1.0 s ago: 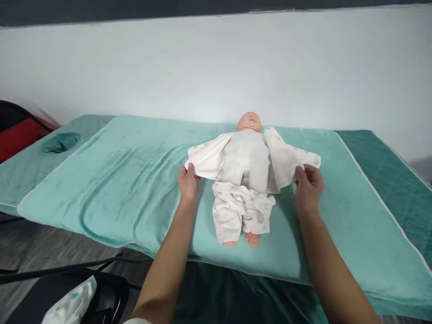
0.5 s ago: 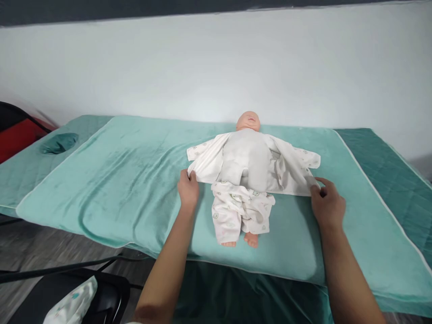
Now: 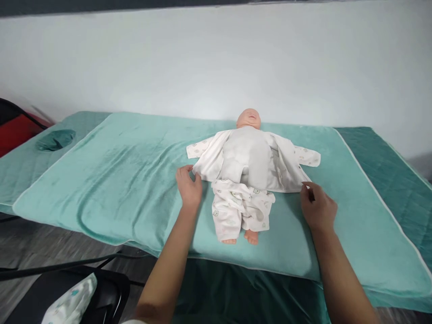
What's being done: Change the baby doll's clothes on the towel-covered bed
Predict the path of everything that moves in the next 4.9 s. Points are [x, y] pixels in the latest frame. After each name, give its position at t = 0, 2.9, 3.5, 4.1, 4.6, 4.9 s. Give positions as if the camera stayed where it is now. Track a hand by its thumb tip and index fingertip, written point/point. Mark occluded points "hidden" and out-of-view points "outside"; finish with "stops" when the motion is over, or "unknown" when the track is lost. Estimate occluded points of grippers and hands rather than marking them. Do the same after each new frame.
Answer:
white baby shirt: [280, 162] [209, 159] stops
black smartphone: hidden [99, 305] [120, 316] [122, 313] [120, 313] [116, 317]
left hand: [196, 175]/[193, 168] [123, 302]/[92, 314] unknown
right hand: [304, 188]/[304, 184] [103, 315]/[115, 297] [116, 303]/[119, 304] [126, 318]/[123, 283] [123, 313]/[121, 281] outside/[117, 285]

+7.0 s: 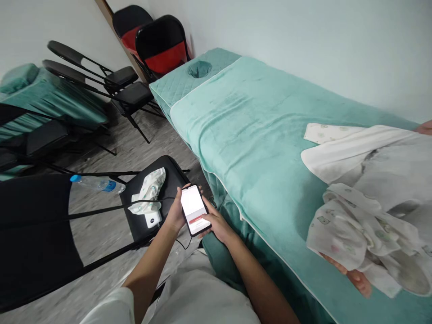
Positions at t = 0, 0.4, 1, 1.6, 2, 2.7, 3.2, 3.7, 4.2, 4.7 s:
black smartphone: [195, 210] [196, 210] [197, 211] [197, 211] [197, 211] [197, 211] [197, 212] [197, 211] [186, 200] hidden
left hand: [181, 186]/[191, 184] [187, 188]/[192, 184] [190, 191]/[193, 182] [195, 197]/[194, 183] [198, 198]/[194, 184] [193, 193]/[194, 184] [192, 192]/[194, 184] [192, 194]/[197, 187] [177, 189]/[185, 187] [171, 191]/[164, 192]

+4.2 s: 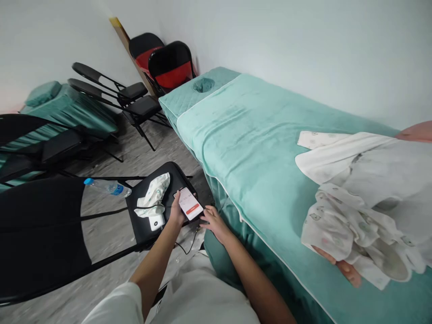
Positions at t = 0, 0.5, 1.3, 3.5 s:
patterned baby pants: [351, 229] [351, 229] [351, 229] [353, 248]
white diaper with teal print: [153, 195] [153, 195] [158, 193] [165, 198]
left hand: [181, 192]/[188, 191] [176, 195]/[168, 196] [158, 197]/[153, 192] [356, 223]/[346, 217]
right hand: [203, 209]/[203, 208] [220, 244]/[216, 238] [253, 268]/[248, 263] unknown

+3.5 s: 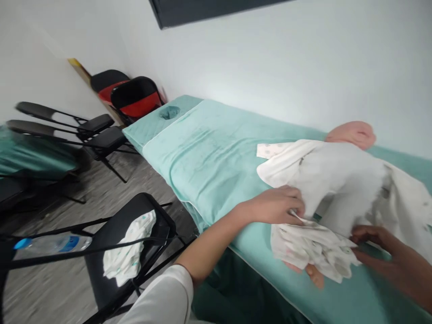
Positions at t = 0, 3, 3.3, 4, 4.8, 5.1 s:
white baby shirt: [398, 202] [398, 202] [398, 202] [393, 179] [392, 190] [409, 192]
patterned baby pants: [316, 248] [317, 228] stops

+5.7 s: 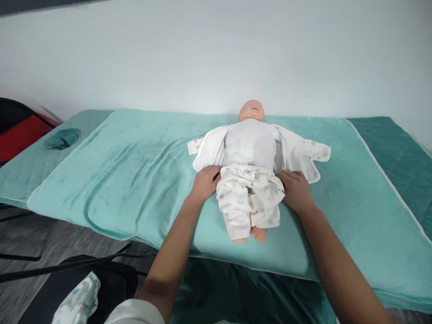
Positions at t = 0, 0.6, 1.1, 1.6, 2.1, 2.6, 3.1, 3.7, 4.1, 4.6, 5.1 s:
patterned baby pants: [250, 196] [248, 197] [249, 188] [249, 181] stops
baby doll: [250, 148] [250, 148] [250, 148] [250, 148] [250, 148] [250, 148] [249, 139] stops
left hand: [222, 173]/[220, 179] [230, 176]/[227, 173] [235, 172]/[231, 171] [226, 144]/[223, 147] [228, 149]/[226, 155] [228, 150]/[225, 159] [230, 158]/[230, 156] [229, 159]/[226, 156] [229, 152]/[224, 153] [234, 155]/[234, 156] [232, 151]/[227, 154]
right hand: [276, 181]/[277, 186] [268, 180]/[272, 179] [268, 146]/[274, 151] [269, 151]/[274, 156] [268, 169]/[267, 171] [269, 164]/[275, 166] [265, 160]/[272, 157] [263, 158]/[273, 157] [265, 155]/[274, 156] [264, 157]/[271, 156] [262, 157]/[262, 152]

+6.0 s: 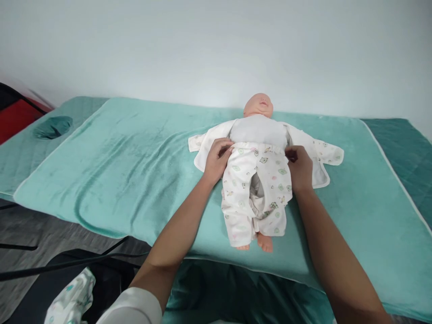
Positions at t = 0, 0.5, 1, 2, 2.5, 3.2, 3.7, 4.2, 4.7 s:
patterned baby pants: [256, 185] [256, 189] [254, 185] [256, 175] [256, 173] stops
left hand: [234, 148]/[235, 146] [241, 152]/[237, 151] [241, 143]/[234, 145] [239, 121]/[236, 125] [239, 124]/[246, 119] [234, 145]/[241, 134] [236, 148]/[234, 142] [244, 147]/[245, 144] [245, 146]/[244, 139]
right hand: [282, 155]/[285, 153] [273, 159]/[278, 155] [271, 143]/[278, 146] [270, 124]/[272, 127] [270, 124]/[266, 121] [282, 145]/[278, 144] [274, 149]/[271, 148] [271, 154]/[269, 150] [274, 151]/[274, 147]

